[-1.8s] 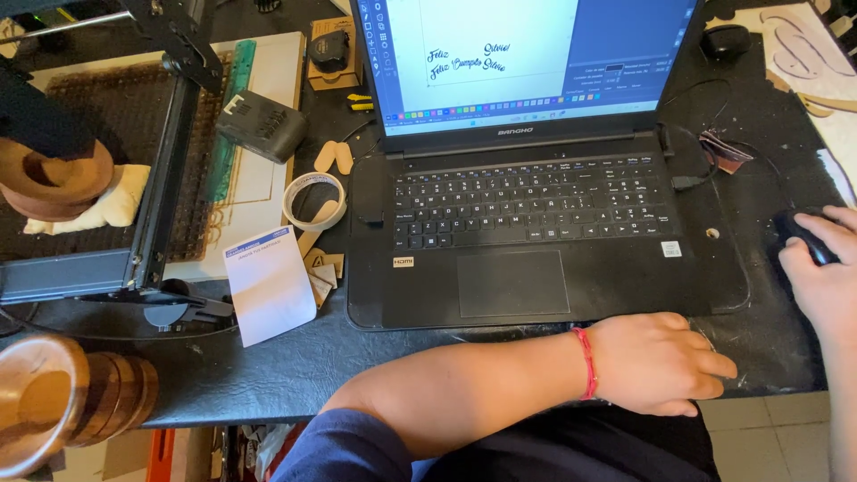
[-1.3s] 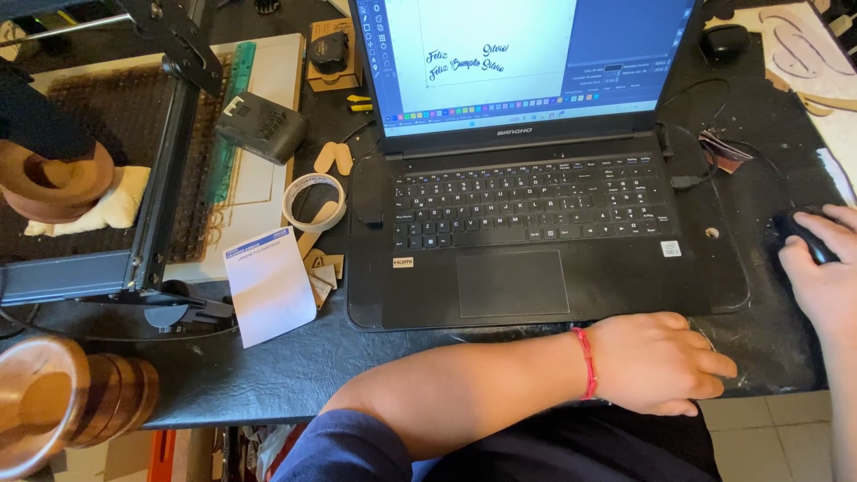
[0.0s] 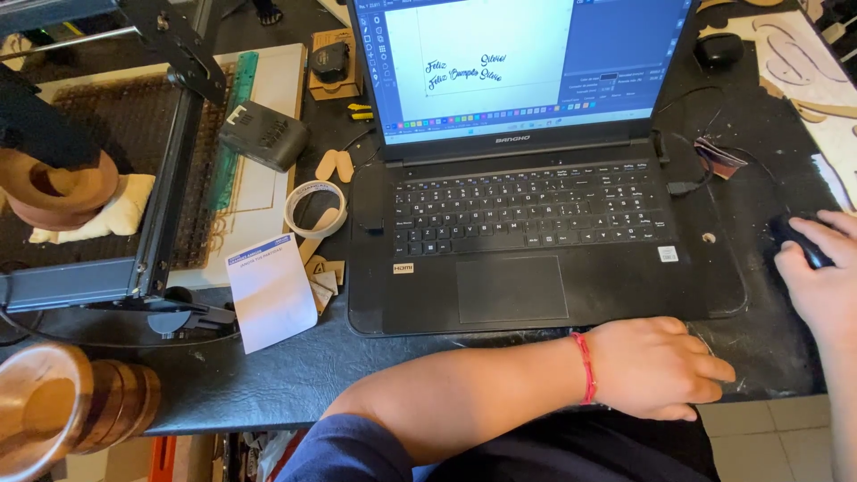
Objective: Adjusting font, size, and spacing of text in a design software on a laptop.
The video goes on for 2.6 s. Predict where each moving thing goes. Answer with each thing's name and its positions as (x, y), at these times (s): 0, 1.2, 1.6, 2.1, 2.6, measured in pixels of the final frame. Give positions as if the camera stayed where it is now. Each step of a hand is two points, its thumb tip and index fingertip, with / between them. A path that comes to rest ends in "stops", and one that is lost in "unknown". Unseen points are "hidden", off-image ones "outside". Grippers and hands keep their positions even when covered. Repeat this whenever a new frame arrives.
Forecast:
right hand: (792, 243)/(795, 220) (792, 243)/(795, 222) (791, 242)/(794, 221) (791, 244)/(795, 220) (792, 247)/(818, 225)

